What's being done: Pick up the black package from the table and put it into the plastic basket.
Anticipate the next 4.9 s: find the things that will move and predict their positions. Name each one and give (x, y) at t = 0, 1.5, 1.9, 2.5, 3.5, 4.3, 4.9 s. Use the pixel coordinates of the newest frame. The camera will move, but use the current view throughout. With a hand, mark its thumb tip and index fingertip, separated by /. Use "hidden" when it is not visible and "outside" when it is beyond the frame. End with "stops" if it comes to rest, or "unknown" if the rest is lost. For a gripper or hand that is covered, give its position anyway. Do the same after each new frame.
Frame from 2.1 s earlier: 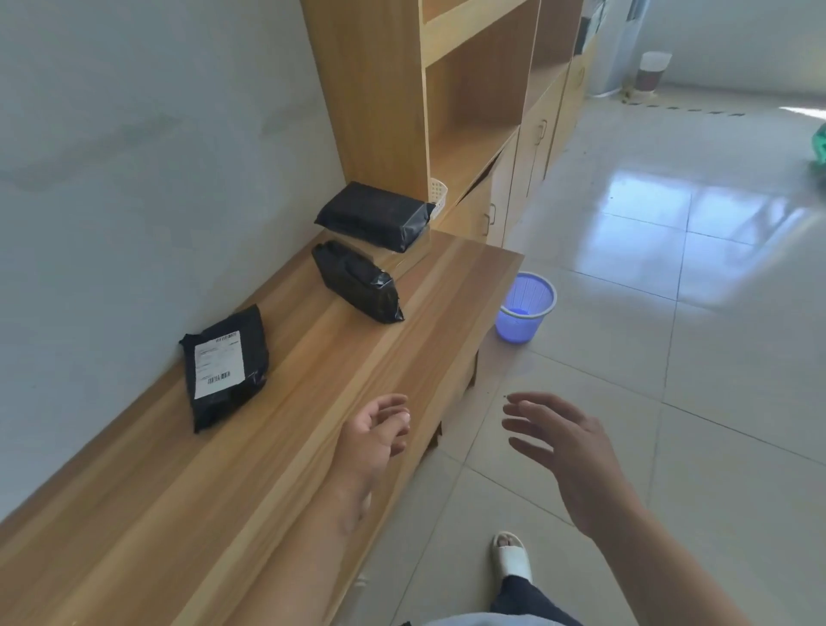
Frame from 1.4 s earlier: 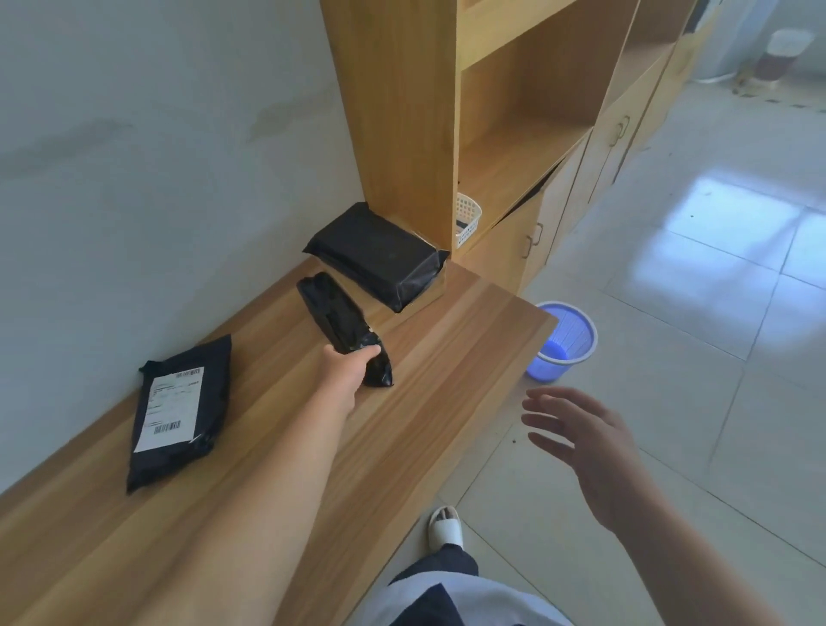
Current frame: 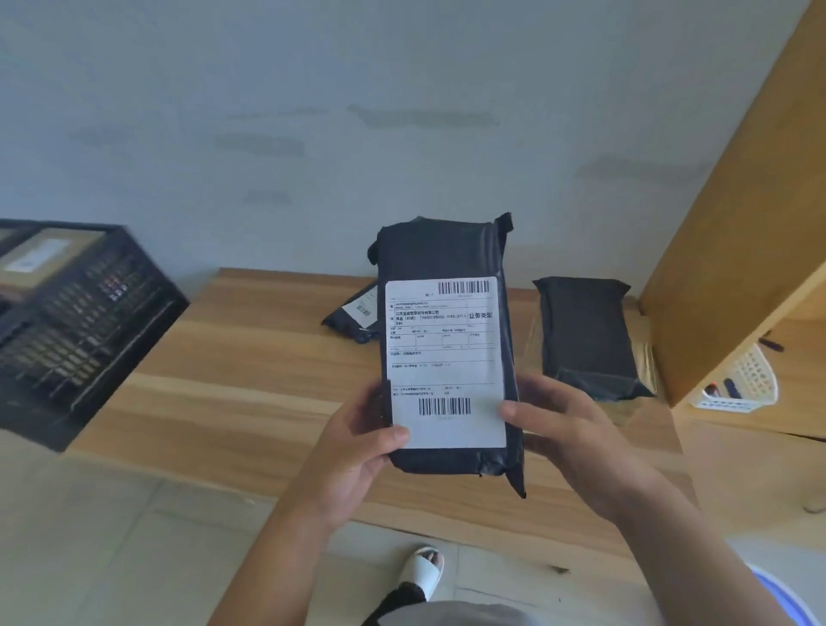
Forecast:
narrow black package with white label: (448, 348) outside outside outside outside outside outside
left hand: (409, 435)/(405, 384) outside outside outside outside outside outside
right hand: (490, 409)/(482, 379) outside outside outside outside outside outside

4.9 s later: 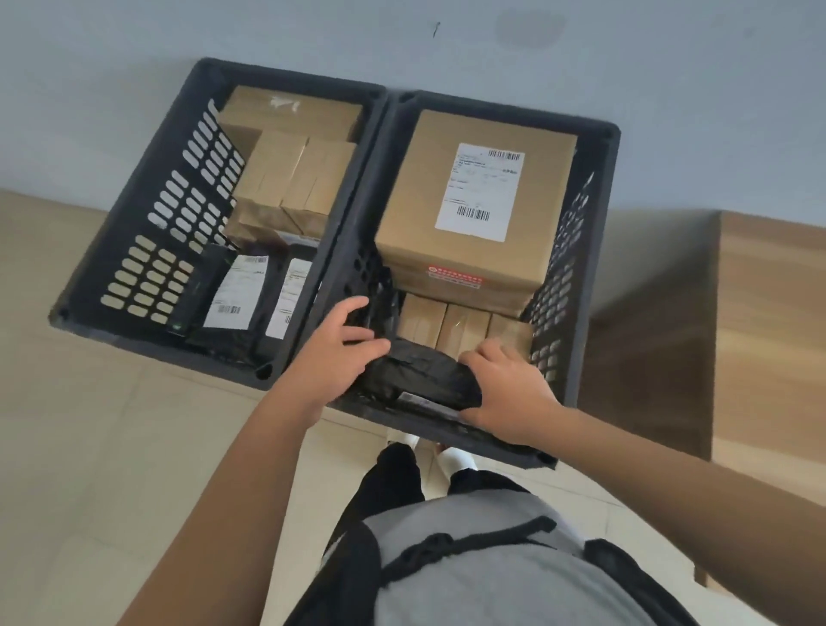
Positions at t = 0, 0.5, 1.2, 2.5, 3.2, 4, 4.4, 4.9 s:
narrow black package with white label: (418, 378) (433, 387) (429, 388) (445, 403) hidden hidden hidden hidden
left hand: (386, 339)/(375, 299) (407, 387)/(421, 358) (382, 362)/(393, 354) (498, 345)/(518, 337) outside outside outside outside
right hand: (456, 409)/(457, 357) (468, 410)/(462, 365) (491, 398)/(483, 380) (601, 410)/(599, 397) outside outside outside unknown

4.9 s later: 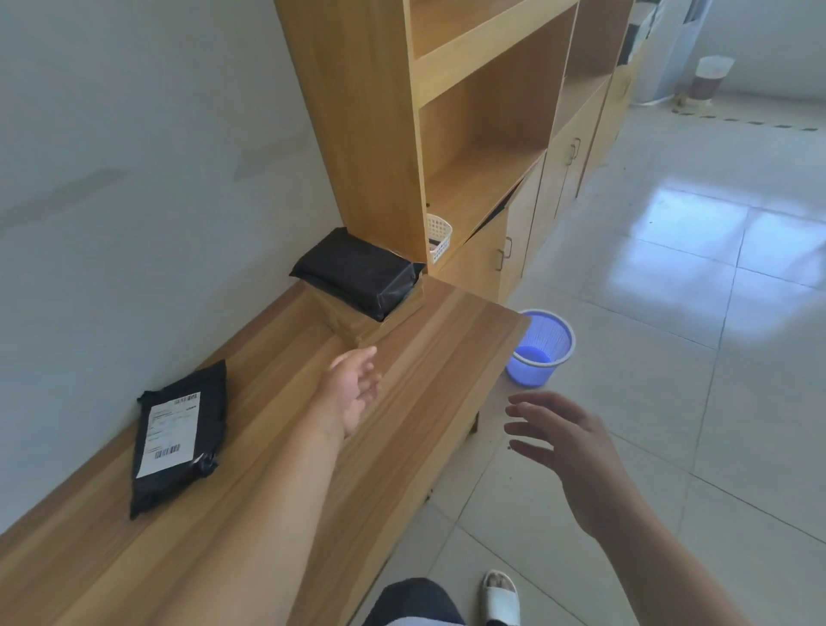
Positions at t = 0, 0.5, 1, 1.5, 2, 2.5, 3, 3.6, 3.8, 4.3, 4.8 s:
thick black package with white label: (357, 272) (358, 273) (354, 267) (392, 208) (459, 223) (503, 232) (511, 268) (457, 404) (452, 613) outside outside
left hand: (376, 352)/(370, 352) (377, 279)/(364, 304) (372, 275)/(359, 281) (409, 253)/(383, 218) (534, 259)/(501, 216) (541, 229)/(482, 226) (569, 274)/(517, 270) (565, 450)/(476, 445) outside outside unknown
right hand: (520, 413)/(509, 407) (516, 311)/(506, 310) (478, 268)/(470, 269) (433, 191)/(423, 202) (488, 216)/(477, 218) (561, 202)/(520, 201) (569, 233)/(520, 232) (550, 327)/(462, 330) (574, 530)/(472, 536) outside outside

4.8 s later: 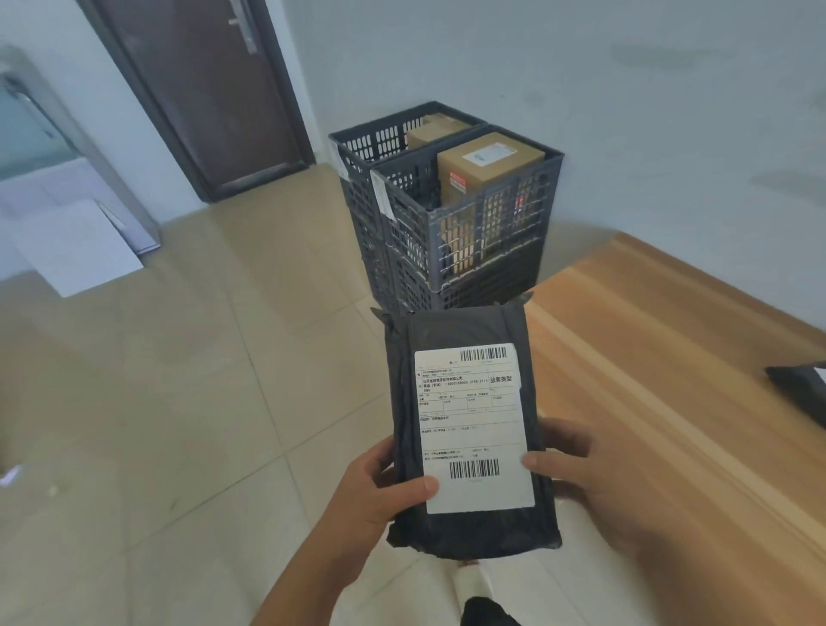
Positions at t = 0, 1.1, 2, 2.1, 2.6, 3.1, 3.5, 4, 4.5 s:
thick black package with white label: (469, 430) (355, 204) (397, 163) (409, 168) (437, 200) (424, 169) (435, 173) (449, 216) (450, 213)
left hand: (438, 482)/(431, 438) (324, 212)/(330, 201) (382, 142)/(385, 152) (395, 145)/(396, 154) (423, 180)/(431, 188) (416, 152)/(426, 155) (408, 139)/(414, 143) (388, 168)/(404, 155) (388, 169)/(405, 155)
right hand: (528, 457)/(506, 423) (370, 205)/(369, 199) (410, 156)/(408, 163) (419, 160)/(418, 169) (442, 190)/(440, 195) (414, 142)/(424, 167) (422, 181)/(458, 172) (436, 216)/(462, 197) (428, 203)/(456, 198)

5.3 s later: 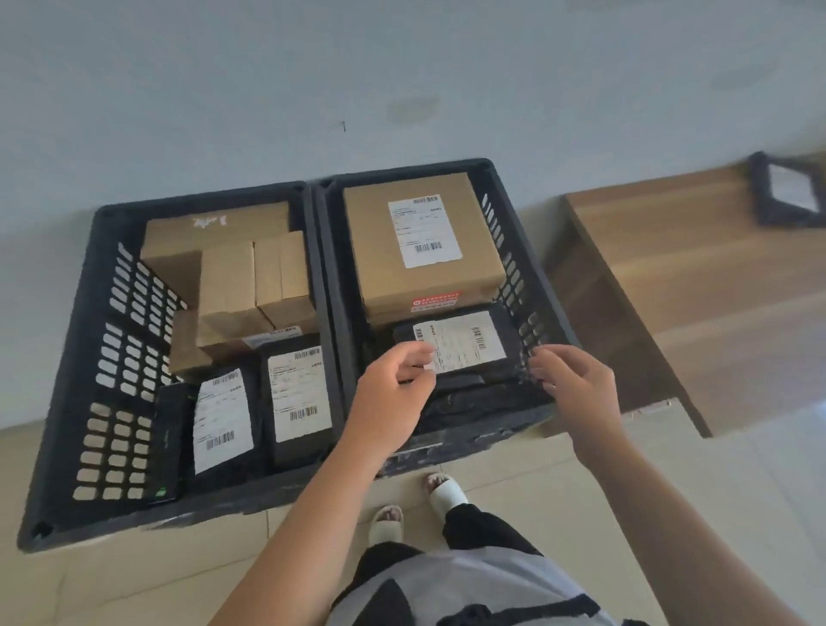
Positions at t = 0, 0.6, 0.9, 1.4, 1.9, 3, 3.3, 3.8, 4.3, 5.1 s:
flat black package with white label: (787, 190) (787, 190) (787, 190) (787, 190) (787, 190) (797, 196) (825, 215) outside outside outside
left hand: (430, 369)/(436, 344) (776, 419)/(805, 415) outside outside outside (810, 208)/(776, 208) outside outside outside outside
right hand: (538, 355)/(529, 355) outside outside outside outside outside outside outside outside outside

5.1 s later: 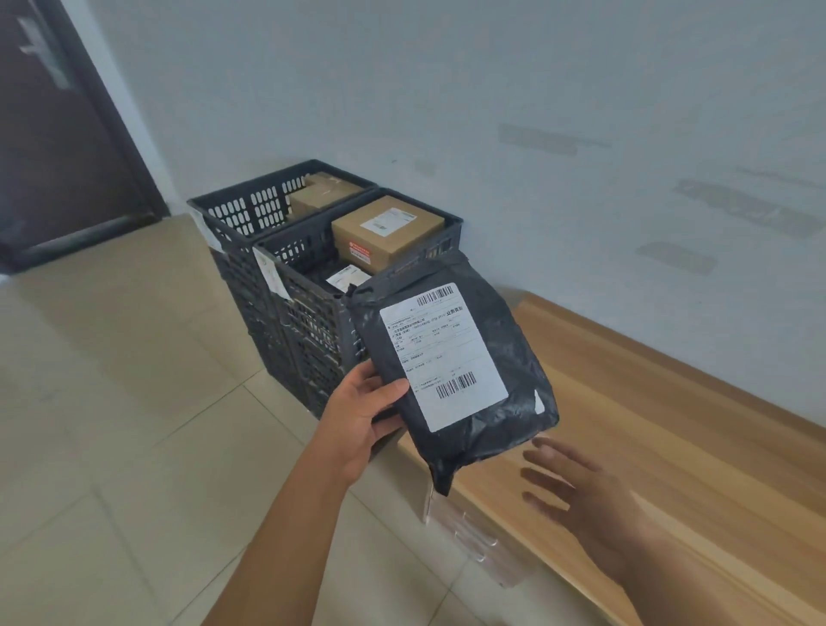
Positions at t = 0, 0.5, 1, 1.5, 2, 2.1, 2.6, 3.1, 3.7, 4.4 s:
flat black package with white label: (452, 364) (488, 314) (509, 318) (465, 363) (328, 350) (294, 342) (200, 291) (185, 218) (218, 176) (261, 179)
left hand: (405, 386)/(403, 362) (451, 347)/(440, 323) (463, 345)/(454, 316) (439, 392)/(418, 367) (296, 374)/(271, 353) (253, 367)/(237, 345) (155, 301)/(160, 293) (149, 220)/(155, 214) (194, 168)/(206, 171) (230, 174)/(240, 171)
right hand: (536, 456)/(528, 448) (496, 439)/(502, 439) (605, 369)/(591, 366) (550, 396)/(551, 397) (390, 330)/(383, 324) (342, 306)/(336, 306) (250, 261)/(249, 262) (226, 192)/(224, 194) (222, 172)/(231, 177) (259, 176)/(269, 177)

